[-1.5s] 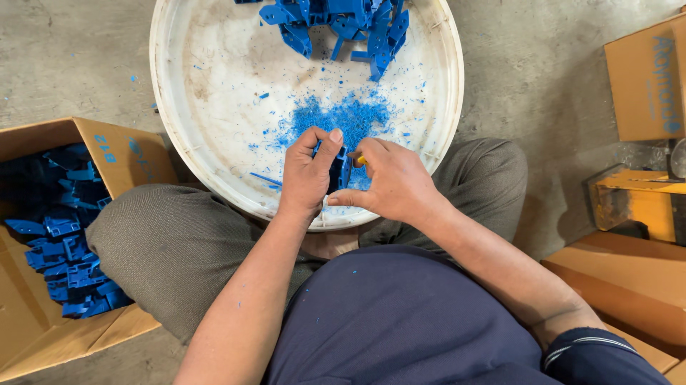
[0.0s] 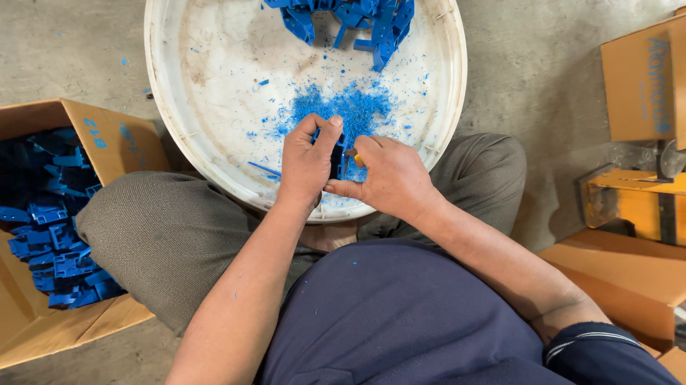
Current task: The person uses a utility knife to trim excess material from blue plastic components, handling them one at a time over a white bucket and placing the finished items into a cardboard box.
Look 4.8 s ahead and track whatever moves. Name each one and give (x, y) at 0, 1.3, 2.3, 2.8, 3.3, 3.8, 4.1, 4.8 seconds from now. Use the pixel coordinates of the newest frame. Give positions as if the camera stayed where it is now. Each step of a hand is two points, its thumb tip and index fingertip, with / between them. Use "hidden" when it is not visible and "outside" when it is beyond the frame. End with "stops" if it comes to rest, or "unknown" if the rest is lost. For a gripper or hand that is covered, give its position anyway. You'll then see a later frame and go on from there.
blue plastic component: (338, 159) (336, 152) (331, 140) (327, 139) (335, 155) (334, 153) (332, 145) (331, 147)
yellow utility knife: (359, 159) (352, 169) (359, 157) (358, 163) (347, 128) (348, 161) (366, 156) (356, 154)
left hand: (337, 120)/(333, 141) (328, 113)/(326, 137) (303, 116)/(311, 126) (302, 111)/(309, 122) (326, 111)/(320, 136) (327, 113)/(320, 136) (318, 109)/(316, 134) (318, 105)/(319, 131)
right hand: (328, 193)/(362, 162) (325, 187)/(360, 174) (333, 165)/(360, 167) (342, 164)/(359, 171) (353, 126)/(363, 127) (352, 157)/(361, 159) (341, 177)/(354, 152) (329, 179)/(352, 154)

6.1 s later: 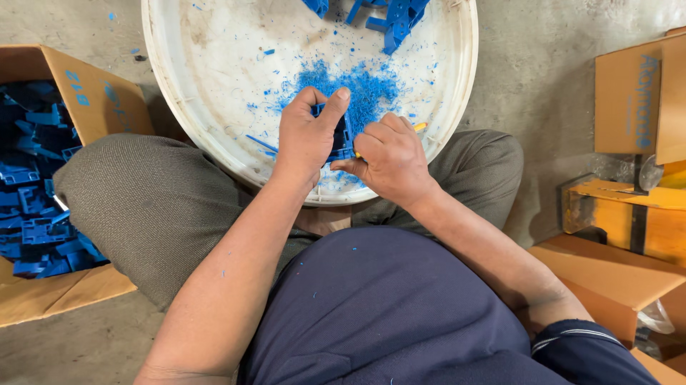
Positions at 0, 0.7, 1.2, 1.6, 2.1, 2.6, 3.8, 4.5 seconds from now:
blue plastic component: (340, 136) (330, 137) (349, 134) (340, 96) (328, 122) (317, 128) stops
yellow utility knife: (361, 154) (373, 154) (378, 132) (388, 166) (347, 142) (337, 155) (336, 144) (348, 141)
left hand: (345, 92)/(332, 117) (325, 89)/(327, 111) (327, 113)/(340, 125) (328, 67)/(337, 77) (313, 93)/(307, 104) (301, 101)/(295, 114) (298, 96)/(293, 114) (300, 98)/(292, 106)
right hand: (336, 171)/(367, 158) (339, 168)/(365, 152) (361, 142)/(365, 146) (383, 167)/(356, 156) (356, 154)/(350, 166) (349, 167)/(334, 171) (346, 160)/(339, 143) (353, 155)/(351, 144)

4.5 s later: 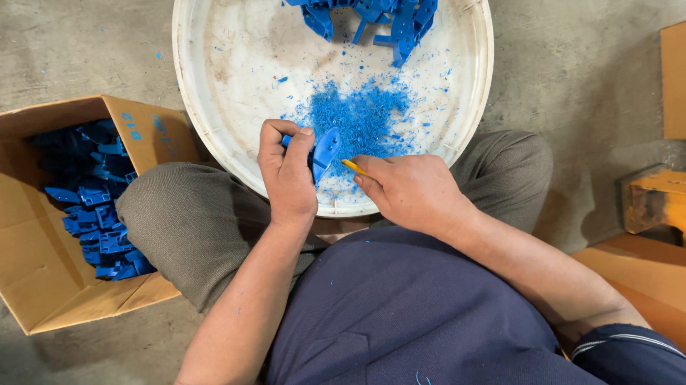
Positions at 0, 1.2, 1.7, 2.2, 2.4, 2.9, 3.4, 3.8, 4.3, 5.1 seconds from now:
blue plastic component: (323, 153) (320, 149) (323, 154) (322, 155) (322, 155) (321, 153) (344, 132) (366, 112) (339, 155) (337, 179)
yellow utility knife: (353, 167) (352, 172) (342, 185) (350, 171) (345, 176) (358, 175) (364, 152) (380, 146) (372, 143) (362, 186)
left hand: (306, 132)/(300, 140) (310, 123)/(305, 133) (311, 132)/(307, 139) (310, 132)/(304, 140) (310, 132)/(305, 141) (304, 129)/(300, 138) (371, 131)/(363, 131) (362, 108)/(357, 102) (308, 149)/(323, 127) (358, 211)/(349, 165)
right hand: (357, 180)/(357, 168) (358, 187)/(357, 176) (351, 195)/(344, 194) (356, 187)/(352, 178) (356, 192)/(351, 178) (366, 189)/(365, 178) (379, 175)/(377, 157) (385, 164)/(385, 154) (367, 163)/(378, 175) (373, 190)/(368, 180)

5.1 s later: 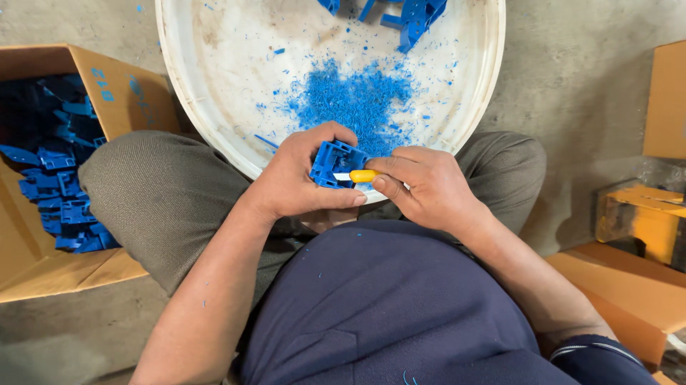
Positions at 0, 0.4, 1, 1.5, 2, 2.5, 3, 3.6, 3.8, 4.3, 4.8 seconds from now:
yellow utility knife: (363, 175) (359, 177) (357, 169) (359, 162) (360, 158) (370, 162) (368, 166) (366, 165) stops
left hand: (358, 202)/(351, 152) (357, 201)/(354, 155) (372, 182)/(352, 149) (377, 174)/(352, 144) (380, 171)/(346, 139) (374, 180)/(347, 135) (375, 190)/(356, 146) (374, 186)/(355, 146) (375, 180)/(355, 147) (363, 166)/(344, 127) (360, 171)/(353, 138)
right hand: (376, 180)/(370, 169) (368, 186)/(370, 169) (375, 178)/(367, 161) (371, 172)/(368, 156) (375, 169)/(369, 151) (380, 166)/(381, 165) (376, 174)/(377, 165) (373, 172)/(374, 163) (376, 169)/(375, 159) (380, 160)/(382, 167) (376, 163)/(383, 169)

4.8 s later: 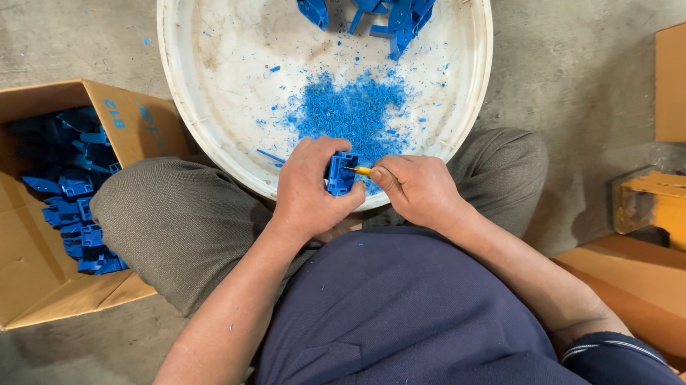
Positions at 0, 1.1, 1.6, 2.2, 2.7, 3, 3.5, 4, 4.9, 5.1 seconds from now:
left hand: (357, 181)/(348, 150) (371, 175)/(341, 150) (379, 187)/(344, 152) (378, 187)/(352, 162) (377, 184)/(346, 149) (377, 190)/(353, 153) (377, 191)/(354, 155) (375, 191)/(351, 152) (375, 191)/(357, 158) (372, 185)/(349, 151)
right hand: (373, 172)/(381, 177) (374, 174)/(364, 162) (371, 170)/(373, 178) (373, 182)/(370, 181) (376, 176)/(374, 166) (377, 175)/(372, 166) (376, 173)/(375, 174) (372, 174)/(376, 183) (369, 179)/(368, 179) (374, 177)/(368, 164)

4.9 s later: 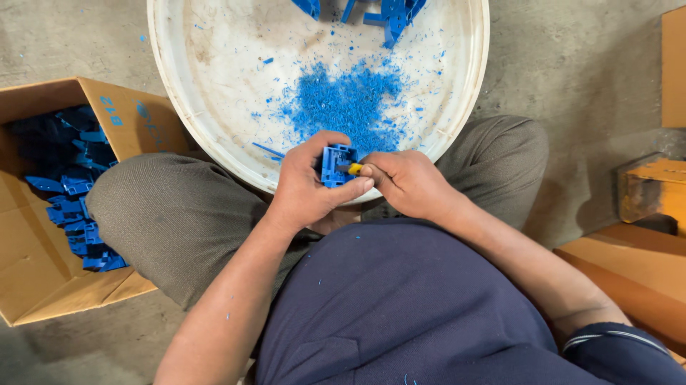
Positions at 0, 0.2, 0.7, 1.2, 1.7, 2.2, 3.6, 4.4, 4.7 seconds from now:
blue plastic component: (339, 166) (331, 159) (334, 163) (334, 162) (333, 166) (337, 171) (334, 170) (325, 173) (349, 174)
yellow utility knife: (355, 169) (361, 163) (358, 162) (357, 162) (357, 164) (355, 175) (355, 176) (384, 148) (396, 149)
left hand: (368, 184)/(350, 150) (365, 177)/(342, 143) (368, 182)/(345, 144) (367, 181)/(344, 145) (367, 182)/(341, 147) (356, 190)/(350, 150) (353, 193)/(348, 156) (343, 191)/(326, 144) (372, 198)/(347, 146)
right hand: (363, 171)/(363, 171) (368, 169)/(361, 156) (367, 171)/(359, 152) (368, 170)/(358, 152) (366, 172)/(358, 158) (365, 177)/(366, 178) (360, 180)/(359, 167) (389, 156)/(382, 147) (399, 158)/(390, 145)

